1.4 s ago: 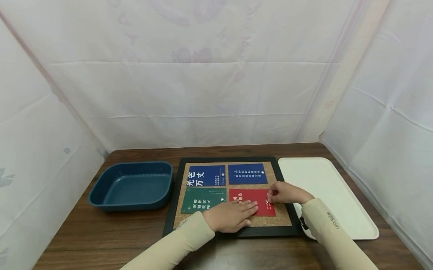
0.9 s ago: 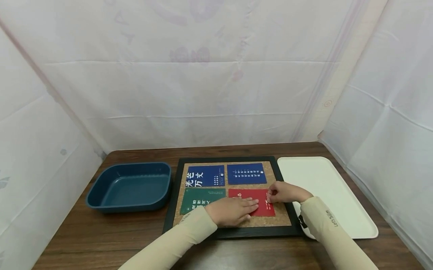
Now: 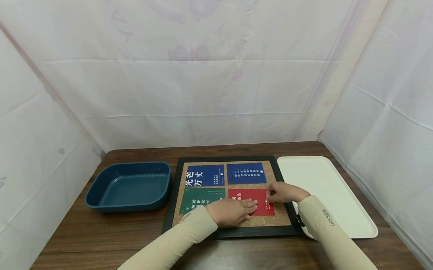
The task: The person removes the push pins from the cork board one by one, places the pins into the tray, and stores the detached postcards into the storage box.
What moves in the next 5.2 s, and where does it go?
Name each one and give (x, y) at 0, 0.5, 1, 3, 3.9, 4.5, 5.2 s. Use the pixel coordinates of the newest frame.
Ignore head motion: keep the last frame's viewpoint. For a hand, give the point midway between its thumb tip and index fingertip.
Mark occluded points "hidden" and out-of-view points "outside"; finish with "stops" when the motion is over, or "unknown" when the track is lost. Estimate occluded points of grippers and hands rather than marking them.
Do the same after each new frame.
small push pin: (268, 194) (268, 194) (268, 194) (268, 194) (268, 193) (271, 192) (283, 190)
right hand: (263, 203) (263, 203) (263, 202) (265, 202) (264, 202) (266, 197) (281, 191)

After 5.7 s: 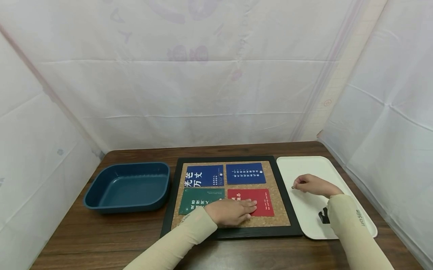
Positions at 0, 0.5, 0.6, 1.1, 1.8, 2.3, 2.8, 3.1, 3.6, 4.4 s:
small push pin: (292, 187) (299, 186) (301, 186) (308, 187) (313, 187) stops
right hand: (290, 188) (297, 188) (298, 188) (307, 189) (312, 190) (314, 191) (314, 191) (314, 192) (314, 191) (313, 187)

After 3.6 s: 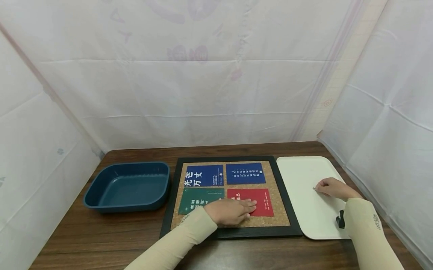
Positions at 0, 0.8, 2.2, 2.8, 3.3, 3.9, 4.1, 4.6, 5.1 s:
right hand: (314, 192) (313, 187) (277, 183) (269, 187) (265, 189) stops

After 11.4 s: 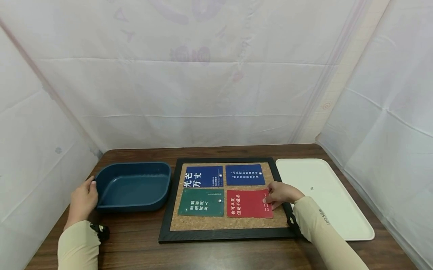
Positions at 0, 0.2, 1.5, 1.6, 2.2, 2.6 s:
red postcard: (249, 204) (249, 203) (249, 202) (249, 202) (244, 195) hidden
right hand: (259, 201) (259, 200) (259, 199) (258, 198) (255, 191) unknown

